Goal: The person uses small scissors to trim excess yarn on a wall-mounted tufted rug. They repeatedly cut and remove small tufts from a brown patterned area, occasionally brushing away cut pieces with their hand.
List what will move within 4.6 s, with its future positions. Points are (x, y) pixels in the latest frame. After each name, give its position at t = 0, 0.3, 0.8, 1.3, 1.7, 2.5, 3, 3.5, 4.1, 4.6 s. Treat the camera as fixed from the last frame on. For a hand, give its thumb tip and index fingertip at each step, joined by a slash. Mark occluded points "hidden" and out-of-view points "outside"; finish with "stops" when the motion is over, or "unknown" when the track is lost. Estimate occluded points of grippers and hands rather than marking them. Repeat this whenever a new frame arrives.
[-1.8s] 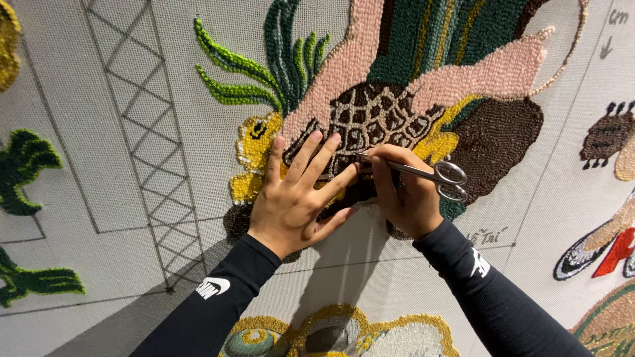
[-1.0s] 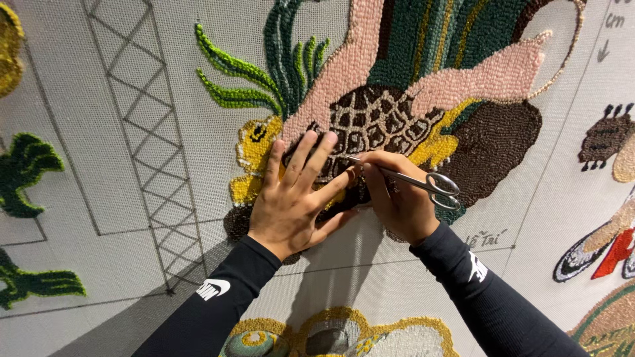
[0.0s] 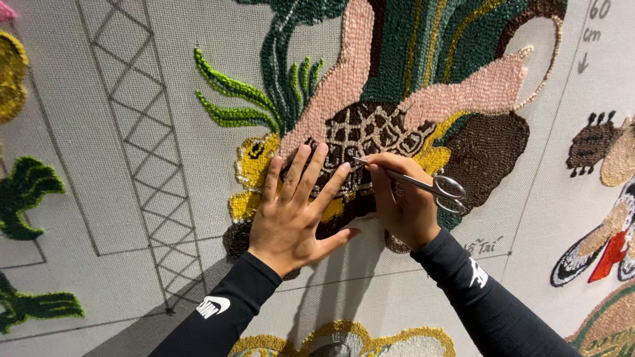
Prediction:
small silver scissors: (413, 181) (401, 171) (407, 169) (407, 173) (406, 174) (405, 169) (426, 164) (459, 173) (431, 166) (426, 165)
left hand: (356, 234)/(348, 166) (357, 233)/(350, 168) (360, 228)/(348, 164) (357, 219)/(350, 159) (358, 221)/(350, 161) (351, 225)/(349, 162) (354, 224)/(337, 154) (364, 218)/(347, 156) (370, 220)/(368, 157) (370, 220)/(363, 155)
right hand: (375, 168)/(373, 157) (365, 160)/(361, 151) (369, 161)/(365, 154) (368, 163)/(366, 155) (366, 164)/(363, 156) (365, 158)/(361, 150) (389, 156)/(382, 147) (426, 161)/(419, 154) (398, 162)/(396, 151) (393, 161)/(387, 151)

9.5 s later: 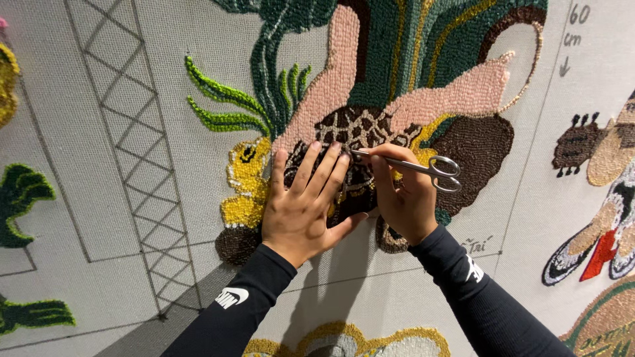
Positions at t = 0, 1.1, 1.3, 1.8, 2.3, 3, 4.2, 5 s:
small silver scissors: (409, 165) (400, 165) (412, 166) (409, 165) (407, 165) (453, 155) (425, 169) (421, 163)
left hand: (361, 220)/(344, 156) (356, 222)/(341, 155) (358, 222)/(343, 155) (360, 223)/(345, 156) (358, 218)/(346, 155) (370, 214)/(350, 148) (373, 220)/(370, 156) (377, 216)/(369, 153)
right hand: (376, 160)/(372, 150) (367, 158)/(363, 150) (378, 158)/(374, 150) (375, 158)/(370, 150) (376, 159)/(370, 152) (420, 148)/(413, 141) (395, 163)/(391, 154) (389, 158)/(385, 149)

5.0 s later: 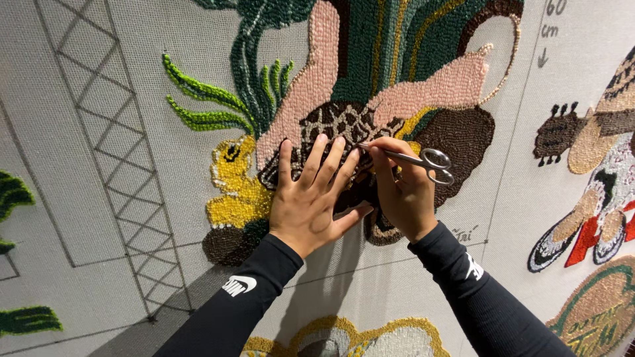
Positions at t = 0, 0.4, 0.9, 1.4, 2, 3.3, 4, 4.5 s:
small silver scissors: (407, 159) (412, 162) (413, 162) (415, 163) (417, 160) (416, 168) stops

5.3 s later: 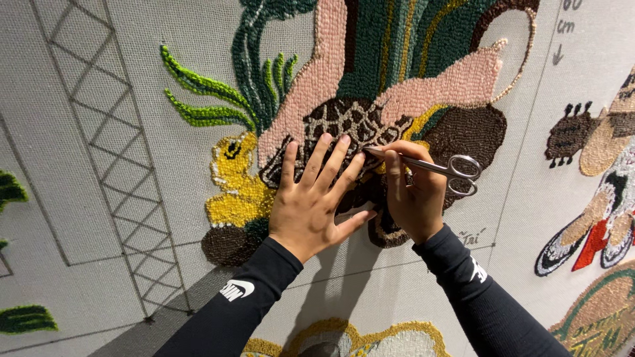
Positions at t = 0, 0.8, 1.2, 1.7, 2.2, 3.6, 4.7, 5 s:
small silver scissors: (425, 164) (419, 163) (421, 161) (415, 160) (421, 162) (405, 167) (472, 156) (496, 155)
left hand: (368, 216)/(360, 153) (372, 214)/(359, 151) (369, 217)/(360, 153) (375, 216)/(357, 148) (366, 218)/(362, 155) (371, 218)/(358, 157) (381, 193)/(356, 114) (385, 201)/(377, 125)
right hand: (389, 155)/(387, 149) (383, 154)/(382, 146) (385, 150)/(385, 144) (379, 151)/(374, 144) (383, 152)/(380, 144) (370, 157)/(367, 148) (459, 146)/(442, 142) (478, 149)/(466, 139)

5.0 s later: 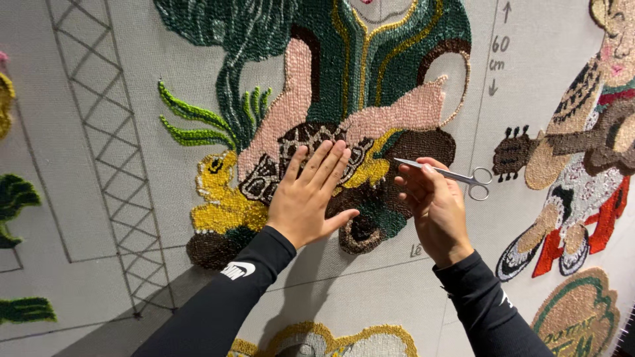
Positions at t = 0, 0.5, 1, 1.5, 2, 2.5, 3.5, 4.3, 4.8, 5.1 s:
small silver scissors: (444, 174) (428, 181) (437, 230) (415, 298) (403, 310) (394, 303) (488, 247) (472, 223) (492, 194) (475, 163)
left hand: (356, 213)/(345, 149) (297, 207)/(266, 146) (272, 239)/(236, 184) (262, 271)/(201, 227) (261, 279)/(201, 235) (262, 276)/(203, 234) (351, 303)/(344, 252) (422, 271)/(404, 265) (448, 232)/(435, 192) (430, 191)/(419, 132)
right hand: (430, 168)/(421, 161) (409, 178)/(399, 171) (427, 220)/(418, 216) (408, 291)/(399, 285) (391, 302)/(385, 296) (382, 299)/(372, 294) (470, 245)/(455, 249) (477, 244)/(463, 254) (496, 216)/(479, 219) (482, 182)/(462, 190)

